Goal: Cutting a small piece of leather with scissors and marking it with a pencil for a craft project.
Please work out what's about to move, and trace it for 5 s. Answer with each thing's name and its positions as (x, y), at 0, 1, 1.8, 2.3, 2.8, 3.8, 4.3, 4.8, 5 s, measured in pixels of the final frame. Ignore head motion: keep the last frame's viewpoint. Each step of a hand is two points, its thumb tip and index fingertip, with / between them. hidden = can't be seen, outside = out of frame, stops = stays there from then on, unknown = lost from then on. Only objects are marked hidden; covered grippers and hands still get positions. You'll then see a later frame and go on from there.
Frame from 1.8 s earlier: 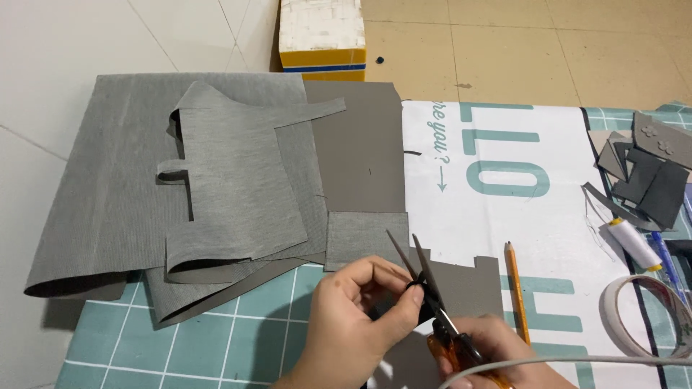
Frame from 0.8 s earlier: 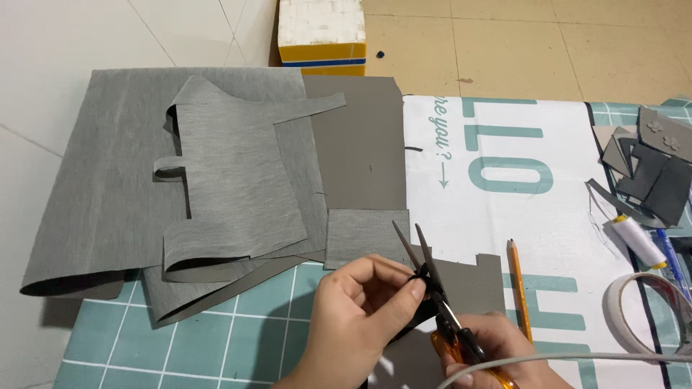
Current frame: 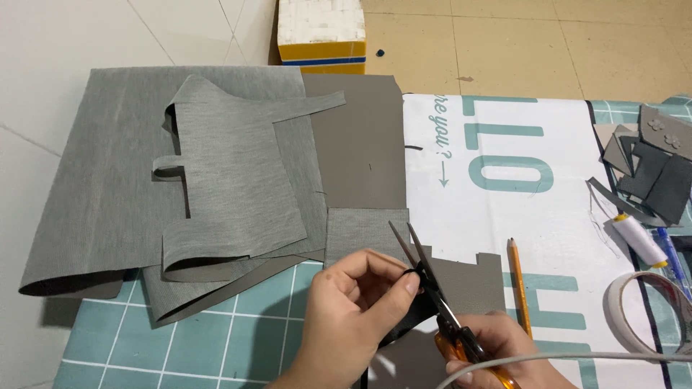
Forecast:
orange-handled scissors: (441, 303) (441, 305) (519, 240) (504, 250) (483, 263) (440, 301) stops
small black leather bunny cutout: (416, 271) (416, 274) (445, 292) (451, 297) (437, 293) (417, 275) (413, 273) stops
left hand: (412, 289)/(411, 285) (414, 292)/(408, 290) (439, 304)/(435, 308) (442, 312)/(447, 303) (428, 304)/(431, 296) (414, 291)/(413, 281) (414, 289)/(413, 280) stops
right hand: (445, 372)/(457, 371) (446, 370)/(467, 369) (467, 299)/(460, 293) (459, 302)/(455, 304) (456, 310)/(456, 310) (443, 372)/(448, 369) (440, 366)/(451, 367) (443, 360)/(452, 366) (443, 360)/(453, 366)

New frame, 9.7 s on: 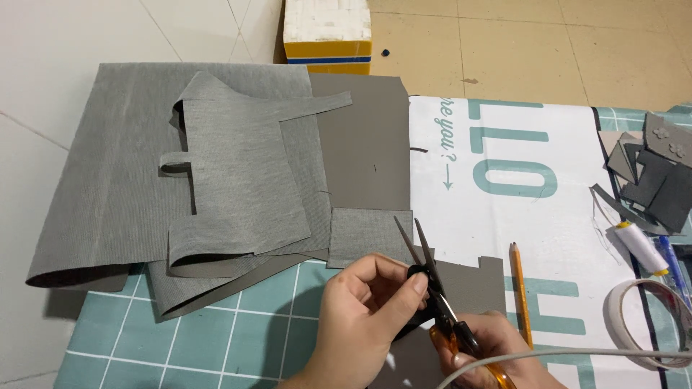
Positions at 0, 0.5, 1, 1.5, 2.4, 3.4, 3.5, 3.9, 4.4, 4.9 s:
orange-handled scissors: (442, 300) (442, 300) (448, 298) (524, 249) (531, 241) (553, 219) (559, 215) (537, 190) (536, 202) (525, 204)
small black leather bunny cutout: (418, 271) (418, 270) (416, 267) (443, 292) (461, 290) (438, 291) (443, 289) (400, 232) (388, 241) (388, 241)
left hand: (419, 289)/(417, 287) (418, 285)/(417, 286) (413, 281)/(415, 284) (440, 306)/(438, 304) (448, 317)/(450, 309) (435, 307)/(434, 295) (429, 303)/(430, 290) (390, 246)/(389, 241) (371, 273)/(356, 217) (372, 270)/(366, 205)
right hand: (449, 363)/(448, 365) (447, 357)/(450, 366) (454, 349)/(452, 359) (456, 303)/(453, 298) (479, 287)/(469, 282) (523, 251)/(510, 258) (535, 255)/(526, 262) (543, 231)/(554, 234) (545, 243)/(564, 242) (543, 244)/(565, 237)

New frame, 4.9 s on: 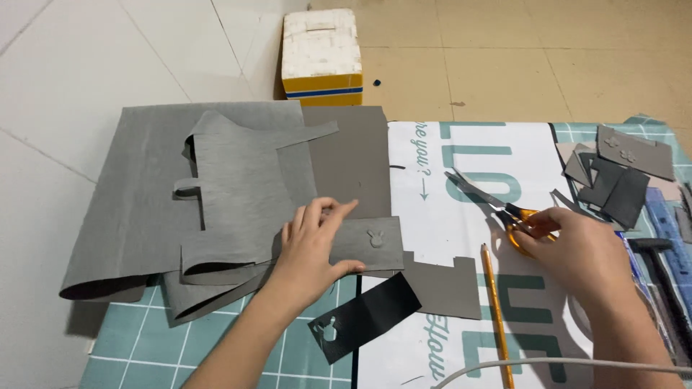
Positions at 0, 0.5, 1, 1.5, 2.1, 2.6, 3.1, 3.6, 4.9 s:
orange-handled scissors: (498, 204) (495, 207) (489, 204) (489, 204) (489, 204) (489, 204) (489, 204) (491, 209) (512, 234)
small black leather bunny cutout: (376, 239) (377, 236) (425, 256) (440, 248) (432, 250) (432, 256) (431, 269) (417, 249) (425, 271)
left hand: (363, 268)/(355, 210) (378, 243)/(375, 229) (419, 263)/(425, 236) (418, 266)/(427, 245) (422, 258)/(427, 258) (420, 261)/(428, 261) (423, 279)/(427, 267) (408, 252)/(419, 252) (421, 278)/(422, 277)
right hand: (517, 239)/(538, 232) (505, 242)/(533, 228) (457, 266)/(460, 255) (444, 265)/(437, 245) (446, 261)/(439, 252) (447, 259)/(440, 254) (447, 265)/(440, 245) (509, 241)/(533, 230) (442, 284)/(454, 273)

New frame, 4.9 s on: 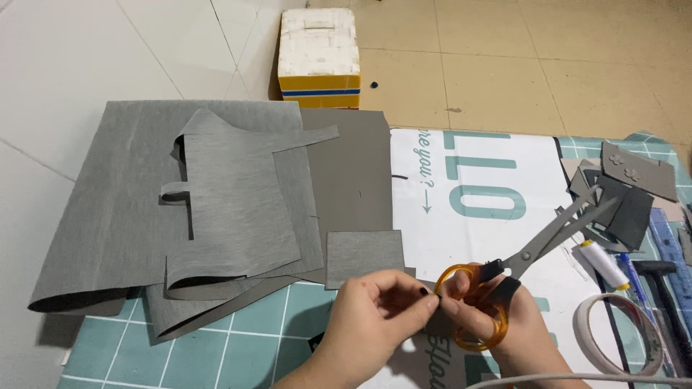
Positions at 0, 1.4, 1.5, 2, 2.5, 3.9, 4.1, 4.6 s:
orange-handled scissors: (523, 257) (436, 307) (435, 307) (433, 305) (432, 306) (487, 220) (488, 224) (486, 211)
small black leather bunny cutout: (430, 293) (415, 273) (415, 272) (413, 270) (409, 267) (416, 269) (425, 280) (429, 281)
left hand: (430, 303)/(429, 301) (415, 282)/(415, 276) (415, 282)/(414, 275) (411, 280)/(413, 275) (409, 276)/(409, 272) (415, 276)/(420, 264) (425, 288)/(414, 263) (429, 292)/(418, 266)
right hand: (446, 306)/(458, 293) (423, 351)/(424, 356) (423, 349)/(424, 356) (426, 348)/(428, 357) (426, 348)/(430, 359) (510, 257)/(539, 246) (510, 262)/(532, 240) (451, 294)/(440, 297)

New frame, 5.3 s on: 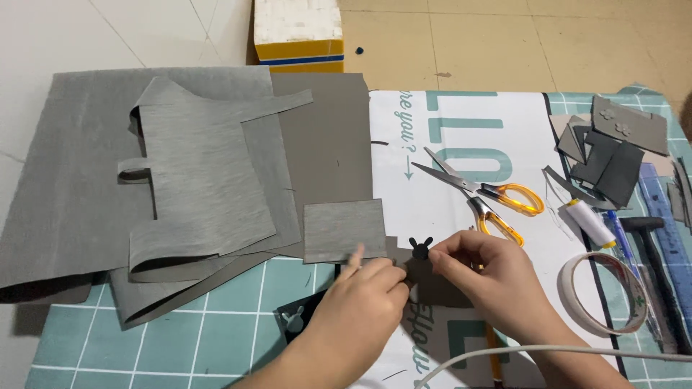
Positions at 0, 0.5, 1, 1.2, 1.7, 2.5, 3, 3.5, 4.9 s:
small black leather bunny cutout: (421, 250) (416, 255) (399, 260) (404, 260) (406, 262) (408, 270) stops
black leather strip with gray back and bunny-shaped hole: (305, 316) (305, 316) (305, 316) (305, 316) (305, 316) (351, 304) (349, 287) (357, 248) (319, 210)
orange pencil: (492, 339) (492, 339) (492, 339) (492, 339) (492, 339) (492, 339) (492, 339) (492, 339) (505, 326)
left hand: (395, 306)/(404, 296) (407, 315)/(410, 294) (399, 316)/(400, 273) (412, 329)/(406, 272) (407, 318)/(407, 272) (337, 329)/(336, 281) (335, 278)/(352, 260) (347, 242)/(363, 237) (313, 215)/(323, 210)
right hand: (435, 261)/(432, 265) (431, 265)/(432, 272) (448, 259)/(459, 263) (449, 258)/(457, 256) (478, 269)/(493, 274) (491, 249)/(509, 256) (509, 224)/(525, 225) (507, 265)/(496, 257) (501, 290)/(493, 294)

